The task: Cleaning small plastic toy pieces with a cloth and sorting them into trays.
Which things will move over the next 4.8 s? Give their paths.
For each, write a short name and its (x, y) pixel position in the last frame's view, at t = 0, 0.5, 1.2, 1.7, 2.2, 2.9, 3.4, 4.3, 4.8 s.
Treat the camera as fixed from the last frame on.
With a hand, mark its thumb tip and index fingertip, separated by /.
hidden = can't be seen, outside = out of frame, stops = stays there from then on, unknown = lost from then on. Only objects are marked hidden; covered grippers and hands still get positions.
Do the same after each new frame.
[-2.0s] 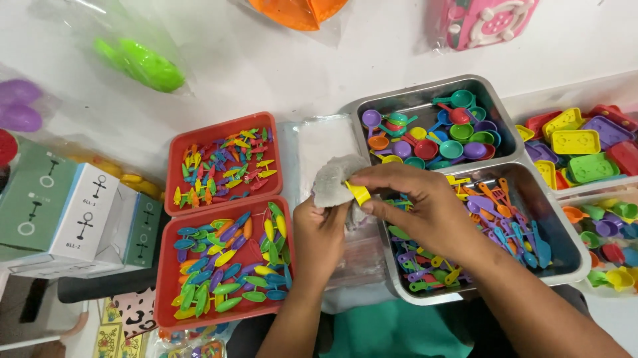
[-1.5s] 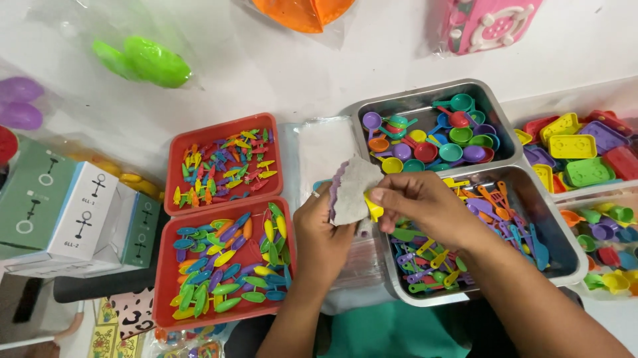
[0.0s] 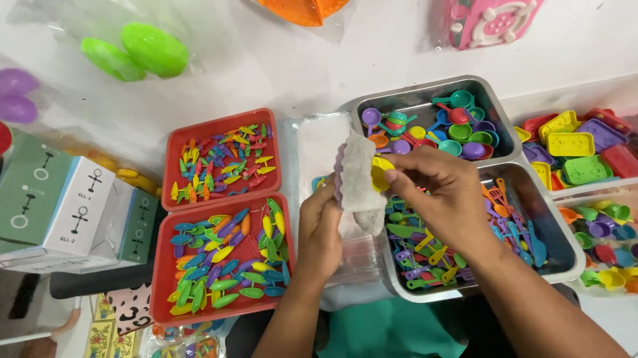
grey cloth with purple edge: (359, 181) (353, 186) (357, 190) (348, 184) (346, 179) (347, 191) (357, 192) (353, 189) (288, 180)
yellow two-handled toy pot: (382, 174) (368, 179) (370, 177) (364, 174) (371, 176) (362, 180) (368, 184) (367, 181) (373, 178)
left hand: (340, 194)/(366, 204) (352, 192)/(358, 190) (368, 189)/(362, 177) (356, 190)/(355, 182) (337, 185)/(339, 175) (346, 192)/(346, 196) (350, 193)/(355, 184) (345, 185)/(348, 176) (215, 180)/(258, 154)
right hand: (389, 174)/(382, 162) (371, 187)/(365, 174) (379, 180)/(371, 173) (374, 183)/(365, 166) (380, 182)/(374, 156) (373, 193)/(365, 176) (373, 194)/(364, 188) (374, 196)/(359, 174) (383, 173)/(370, 162)

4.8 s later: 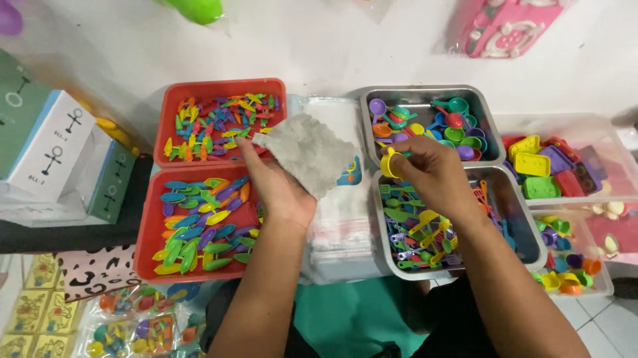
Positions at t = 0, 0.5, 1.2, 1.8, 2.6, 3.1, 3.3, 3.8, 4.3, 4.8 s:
grey cloth with purple edge: (307, 152) (277, 152) (277, 143) (295, 148) (318, 149) (322, 146) (322, 145) (326, 144) (348, 144) (382, 150)
yellow two-handled toy pot: (390, 164) (346, 165) (340, 132) (347, 138) stops
blue toy stove: (349, 174) (349, 174) (326, 134) (356, 141) stops
green toy frying pan: (455, 134) (455, 134) (455, 134) (455, 134) (455, 134) (455, 134) (455, 134) (461, 119) (405, 165) (409, 154)
left hand: (239, 137)/(278, 123) (269, 126)/(265, 125) (276, 128)/(264, 131) (296, 121)/(284, 117) (326, 126)/(312, 124) (330, 129)/(314, 128) (333, 129)/(314, 128) (337, 127)/(319, 139) (345, 141)/(337, 168) (376, 182)/(382, 181)
right hand: (399, 161)/(389, 149) (348, 152)/(340, 143) (340, 154)/(323, 104) (463, 131)/(455, 124) (456, 133)/(463, 119) (449, 119)/(454, 95) (473, 136)/(453, 128) (467, 114)/(467, 109) (416, 153)/(401, 152) (410, 170)/(421, 147)

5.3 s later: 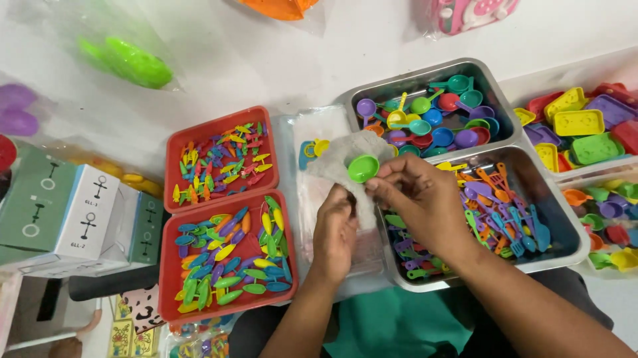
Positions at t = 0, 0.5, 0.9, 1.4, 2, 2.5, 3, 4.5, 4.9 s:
grey cloth with purple edge: (349, 169) (340, 190) (336, 181) (364, 199) (334, 188) (351, 178) (351, 198) (262, 194) (299, 186)
green toy frying pan: (363, 168) (353, 179) (345, 175) (384, 203) (355, 192) (349, 177) (374, 181) (337, 180) (337, 180)
left hand: (349, 202)/(369, 190) (355, 193)/(352, 185) (345, 186)/(345, 179) (352, 213)/(360, 200) (324, 202)/(332, 192) (344, 189)/(369, 184) (356, 199)/(354, 228) (243, 177)/(248, 173) (282, 172)/(285, 164)
right hand: (370, 185)/(376, 178) (373, 194)/(362, 190) (367, 198)/(360, 198) (385, 198)/(378, 200) (369, 196)/(353, 198) (368, 196)/(353, 191) (369, 195)/(367, 171) (425, 169)/(422, 151) (469, 198)/(457, 181)

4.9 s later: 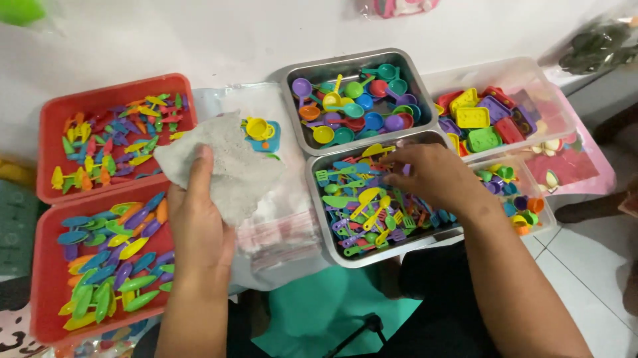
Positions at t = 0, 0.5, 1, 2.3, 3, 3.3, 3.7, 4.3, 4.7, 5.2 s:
grey cloth with purple edge: (223, 164) (248, 162) (273, 159) (304, 176) (298, 195) (289, 184) (297, 189) (301, 203) (285, 195) (282, 175)
blue joined toy utensil set: hidden hidden (393, 140) (349, 180) (315, 158) (318, 186) (321, 183) (327, 196) (312, 164) (307, 142)
left hand: (202, 146)/(206, 139) (245, 147)/(240, 141) (264, 160)/(271, 158) (298, 166)/(292, 203) (302, 185)/(294, 195) (290, 186)/(293, 184) (302, 194)/(304, 184) (302, 194)/(298, 195) (276, 176)/(284, 186) (285, 176)/(276, 159)
right hand: (394, 180)/(384, 165) (388, 176)/(389, 174) (413, 144)/(408, 133) (359, 173)/(359, 160) (310, 171)/(308, 157) (312, 175)/(312, 159) (317, 166)/(318, 151) (310, 180)/(301, 173) (303, 187)/(312, 105) (312, 175)/(313, 164)

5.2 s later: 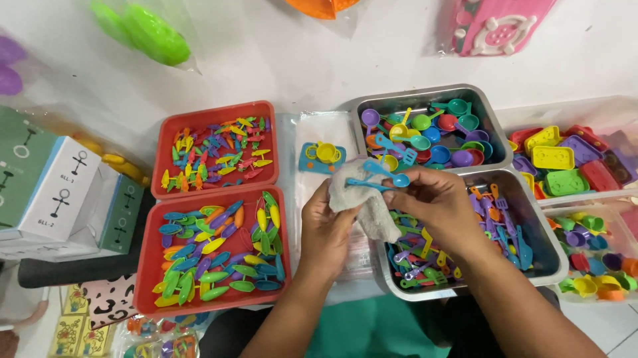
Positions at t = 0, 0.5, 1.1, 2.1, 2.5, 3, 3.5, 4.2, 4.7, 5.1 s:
grey cloth with purple edge: (361, 197) (356, 202) (364, 210) (355, 200) (361, 210) (358, 213) (354, 203) (358, 202) (356, 192) (357, 211)
blue joined toy utensil set: (384, 169) (381, 179) (389, 193) (378, 186) (380, 190) (385, 195) (385, 191) (394, 208) (399, 171) (381, 195)
left hand: (364, 198)/(357, 182) (362, 201)/(360, 189) (371, 209)/(372, 201) (360, 197)/(363, 184) (364, 207)/(364, 192) (365, 204)/(361, 204) (363, 194)/(366, 196) (361, 196)/(363, 205) (338, 180)/(356, 191) (370, 201)/(362, 202)
right hand: (385, 200)/(387, 190) (386, 212)/(383, 201) (397, 200)/(392, 197) (391, 188)/(400, 185) (393, 193)/(400, 190) (394, 204)/(400, 199) (380, 217)/(386, 205) (404, 203)/(395, 187) (430, 169)/(424, 162) (392, 203)/(390, 196)

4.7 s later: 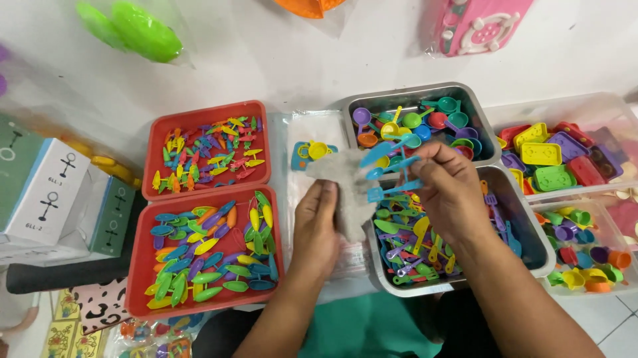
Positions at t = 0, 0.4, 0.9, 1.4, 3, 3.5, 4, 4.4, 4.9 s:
grey cloth with purple edge: (347, 189) (348, 207) (331, 199) (244, 180) (219, 180) (173, 191) (58, 232) (69, 217) (91, 205)
blue joined toy utensil set: (391, 169) (374, 193) (364, 192) (350, 226) (313, 185) stops
left hand: (330, 178)/(347, 188) (361, 198)/(353, 199) (334, 204)/(334, 217) (240, 170)/(236, 162) (195, 171)/(198, 166) (145, 182)/(150, 178) (13, 231)/(25, 224) (23, 216)/(37, 205) (51, 203)/(74, 190)
right hand: (420, 166)/(414, 159) (383, 200)/(381, 192) (377, 201)/(374, 193) (365, 225)/(362, 224) unknown

